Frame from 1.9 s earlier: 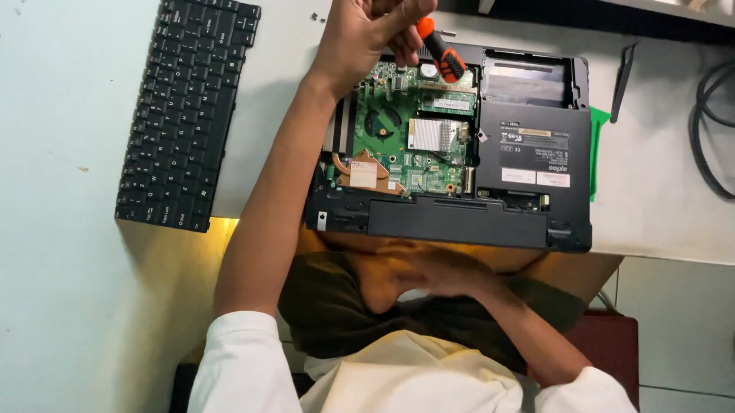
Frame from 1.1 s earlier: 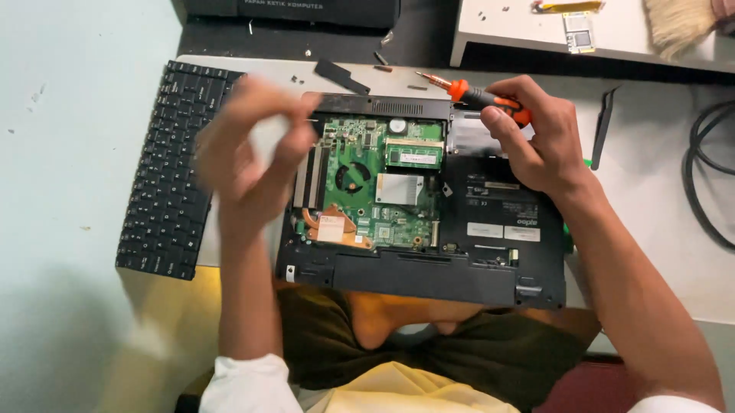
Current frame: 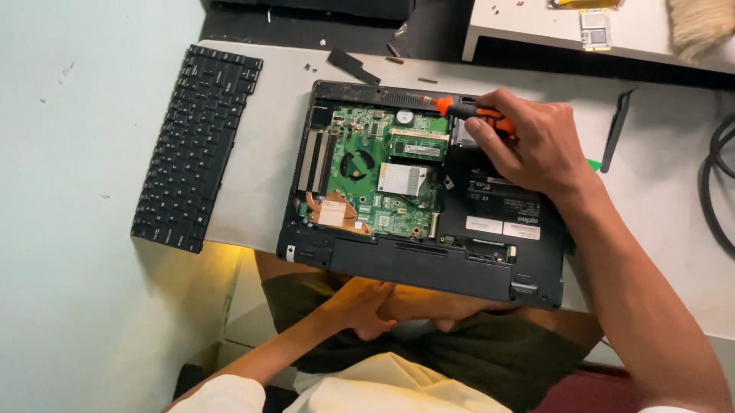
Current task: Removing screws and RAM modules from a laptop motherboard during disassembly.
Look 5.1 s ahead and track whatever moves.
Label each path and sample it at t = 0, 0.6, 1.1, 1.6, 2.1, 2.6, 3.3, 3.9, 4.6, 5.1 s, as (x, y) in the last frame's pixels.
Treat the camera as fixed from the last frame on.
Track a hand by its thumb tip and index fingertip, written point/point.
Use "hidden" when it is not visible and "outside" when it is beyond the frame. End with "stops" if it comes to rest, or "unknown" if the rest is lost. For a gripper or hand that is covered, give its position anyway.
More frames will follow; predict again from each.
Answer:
orange and black screwdriver: (469, 111) (472, 105) (472, 108) (469, 107) (467, 109) (461, 113) (513, 97) (472, 178) (471, 169) (498, 126)
left hand: (397, 324)/(394, 284) (390, 326)/(393, 279) (394, 325)/(394, 278) (386, 329)/(398, 286) (418, 328)/(409, 285) (399, 389)/(421, 385) (393, 135)/(399, 107) (383, 140)/(395, 108) (389, 144)/(398, 111) (385, 140)/(393, 131)
right hand: (473, 125)/(483, 113) (473, 118)/(485, 108) (473, 119)/(484, 108) (472, 118)/(482, 108) (471, 121)/(480, 107) (466, 126)/(475, 112) (504, 114)/(518, 88) (439, 170)/(438, 155) (446, 171)/(441, 153) (478, 145)/(476, 110)

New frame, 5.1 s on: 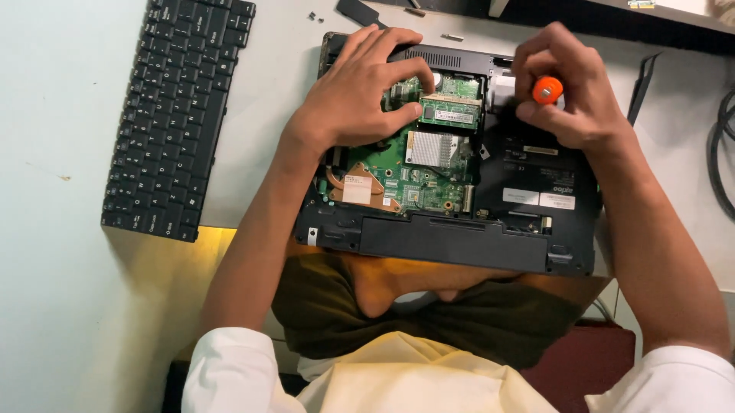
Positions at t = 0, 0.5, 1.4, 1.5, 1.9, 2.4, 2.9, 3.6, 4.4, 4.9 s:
orange and black screwdriver: (548, 91) (547, 20) (501, 75) (568, 54) (554, 65) (471, 135) (468, 132) (506, 108) (564, 59) outside
green RAM module: (449, 114) (449, 114) (449, 114) (449, 114) (449, 114) (444, 111) (453, 100) (464, 67) (497, 24) outside
left hand: (417, 107)/(426, 96) (422, 106)/(419, 105) (420, 116)/(393, 117) (419, 115)/(401, 102) (424, 112)/(427, 101) (400, 97)/(419, 96) (400, 101)/(421, 100) (485, 18)/(468, 61) (489, 33)/(469, 52) (477, 28)/(444, 42)
right hand: (525, 112)/(522, 72) outside/(596, 30) (474, 90)/(491, 80) (547, 48)/(557, 36) (526, 71)/(531, 62) (474, 121)/(460, 114) (473, 112)/(458, 109) (505, 82)/(491, 73) (521, 50)/(519, 39) (707, 1)/outside

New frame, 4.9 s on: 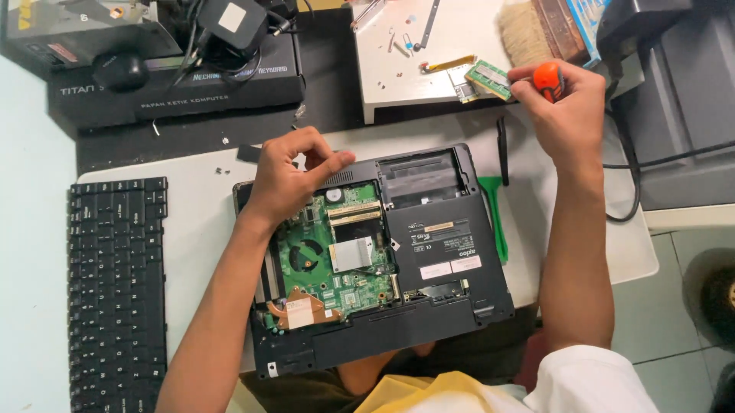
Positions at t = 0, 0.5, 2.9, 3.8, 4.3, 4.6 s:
orange and black screwdriver: (549, 80) (516, 96) hidden (468, 130) (461, 130) (453, 133)
left hand: (352, 158)/(331, 174) (323, 134)/(323, 148) (321, 162)/(310, 151) (372, 266)/(366, 243) (376, 273)/(367, 241) (373, 267)/(367, 235)
right hand: (517, 84)/(510, 80) (484, 96)/(493, 80) (503, 100)/(498, 107) (451, 125)/(459, 126) (444, 129)/(451, 123) (437, 133)/(441, 123)

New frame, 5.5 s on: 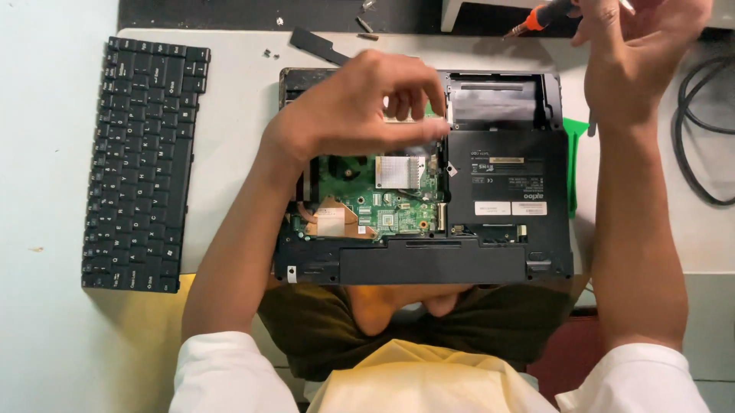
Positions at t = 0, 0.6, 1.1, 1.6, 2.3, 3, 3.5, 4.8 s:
orange and black screwdriver: (554, 11) outside outside (508, 36) (507, 38) (484, 66) (495, 75) (483, 125)
left hand: (438, 128)/(430, 117) (406, 63)/(394, 70) (409, 59)/(397, 66) (425, 46)/(421, 49) (419, 51)/(416, 56) (414, 64)/(410, 67) (420, 71)/(418, 67) (423, 157)/(422, 152)
right hand: outside outside outside (533, 47)/(575, 15) (535, 47)/(571, 18) (503, 76)/(505, 51) (483, 79)/(508, 63) (459, 122)/(477, 119)

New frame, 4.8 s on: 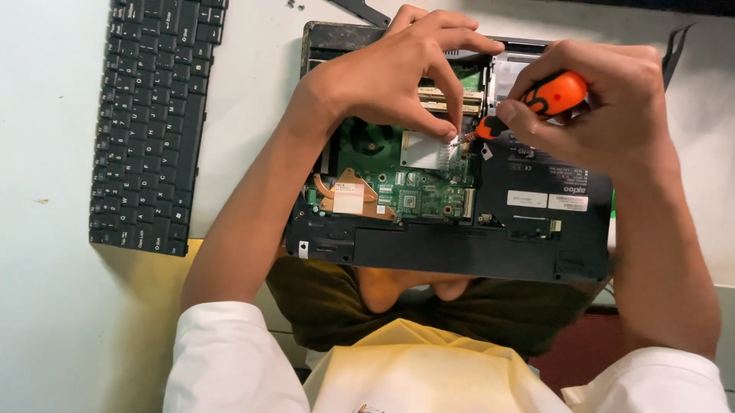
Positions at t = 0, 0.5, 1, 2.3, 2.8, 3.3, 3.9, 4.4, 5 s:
orange and black screwdriver: (531, 106) (482, 100) (485, 99) (478, 101) (485, 105) (471, 111) (482, 102) (486, 105) (491, 108)
left hand: (455, 137)/(454, 131) (458, 142)/(466, 115) (469, 149)/(471, 134) (464, 155)/(458, 138) (469, 143)/(475, 135) (447, 147)/(456, 97) (442, 138)/(444, 129) (451, 139)/(471, 101) (468, 155)/(464, 131)
right hand: (503, 100)/(525, 98) (455, 108)/(500, 94) (479, 99)/(506, 90) (460, 93)/(484, 90) (443, 91)/(463, 89) (444, 121)/(439, 94) (467, 113)/(489, 82) unknown

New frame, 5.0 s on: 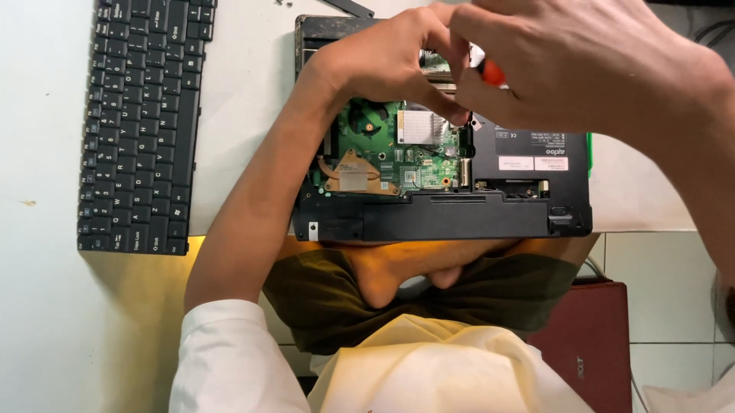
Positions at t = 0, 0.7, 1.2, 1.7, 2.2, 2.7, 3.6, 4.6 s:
orange and black screwdriver: (490, 72) (463, 76) (479, 73) (481, 72) (475, 80) (470, 70) hidden (462, 90)
left hand: (471, 120)/(465, 100) (459, 111)/(476, 77) (452, 84)/(468, 83) (445, 125)/(447, 110) (445, 120)/(448, 106) (448, 113)/(465, 75) (473, 125)/(483, 87) (450, 120)/(470, 101)
right hand: (461, 53)/(503, 53) (461, 71)/(456, 45) (477, 80)/(529, 64) (475, 82)/(490, 72) (476, 94)/(480, 71) (477, 79)/(503, 54) (435, 57)/(520, 56) (477, 85)/(468, 63)

